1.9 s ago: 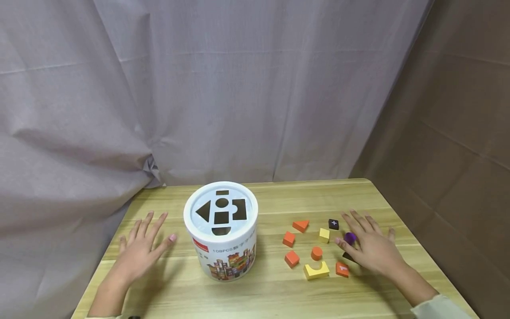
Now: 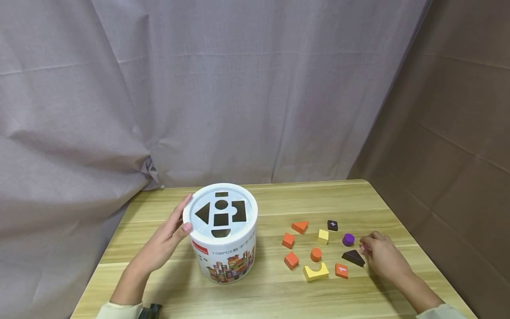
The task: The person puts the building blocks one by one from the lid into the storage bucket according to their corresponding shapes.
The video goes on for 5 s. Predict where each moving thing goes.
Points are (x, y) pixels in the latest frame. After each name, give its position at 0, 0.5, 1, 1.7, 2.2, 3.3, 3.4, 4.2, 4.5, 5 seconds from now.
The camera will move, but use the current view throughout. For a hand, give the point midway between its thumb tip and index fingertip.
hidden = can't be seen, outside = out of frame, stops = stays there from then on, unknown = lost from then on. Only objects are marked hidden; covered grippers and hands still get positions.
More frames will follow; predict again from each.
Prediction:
pink semicircle block: (363, 248) (365, 247) (365, 250) (369, 248) (367, 244) (352, 228) (350, 227) (330, 221) (322, 219) (314, 217)
right hand: (370, 246) (372, 245) (372, 249) (370, 247) (369, 239) (351, 226) (350, 226) (337, 222) (331, 221) (322, 219)

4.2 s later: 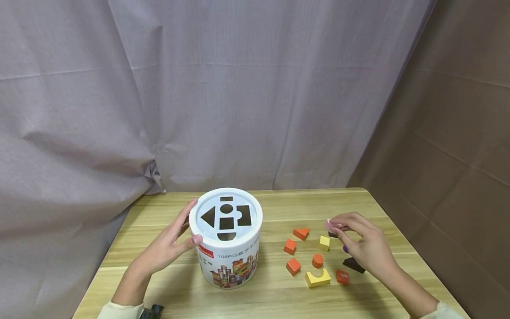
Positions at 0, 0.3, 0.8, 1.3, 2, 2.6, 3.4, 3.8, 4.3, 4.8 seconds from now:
pink semicircle block: (332, 226) (325, 224) (317, 221) (305, 219) (293, 221) (279, 222) (256, 226) (244, 225) (231, 228) (226, 232)
right hand: (339, 227) (334, 225) (325, 223) (314, 220) (303, 220) (290, 220) (266, 222) (253, 221) (241, 224) (236, 230)

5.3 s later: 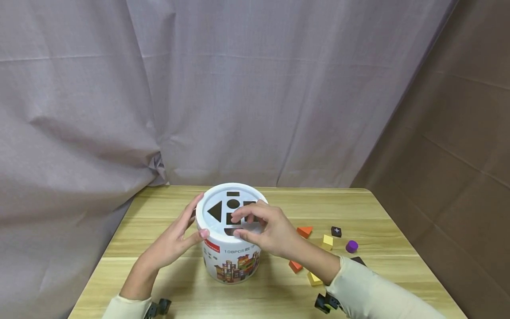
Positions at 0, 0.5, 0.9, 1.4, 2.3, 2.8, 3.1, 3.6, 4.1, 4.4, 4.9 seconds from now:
right hand: (242, 227) (250, 223) (269, 222) (290, 222) (323, 228) (340, 229) (349, 233) (353, 241) (353, 243) (354, 242) (352, 235)

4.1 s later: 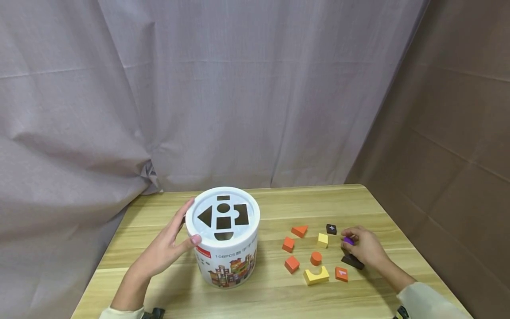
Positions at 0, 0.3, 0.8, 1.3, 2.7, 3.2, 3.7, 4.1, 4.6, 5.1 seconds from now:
purple cylinder block: (347, 242) (349, 241) (345, 236) (335, 229) (303, 221) (294, 218) (285, 216) (279, 214) (272, 212) (262, 213)
right hand: (349, 240) (350, 239) (347, 232) (340, 224) (309, 216) (301, 214) (292, 212) (286, 210) (281, 209) (271, 209)

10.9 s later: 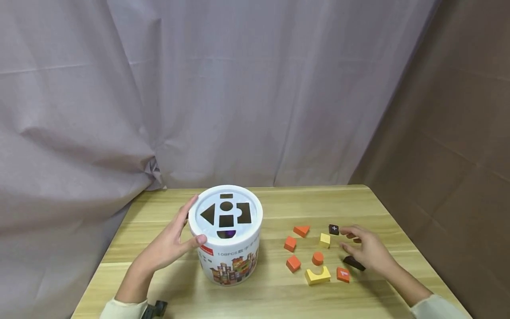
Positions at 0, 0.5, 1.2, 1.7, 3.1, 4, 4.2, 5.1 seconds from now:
dark brown triangular block: (353, 263) (352, 260) (352, 259) (353, 259) (337, 245) (311, 231) (305, 228) (279, 218)
right hand: (346, 237) (353, 253) (354, 259) (353, 259) (345, 242) (321, 229) (315, 225) (291, 215)

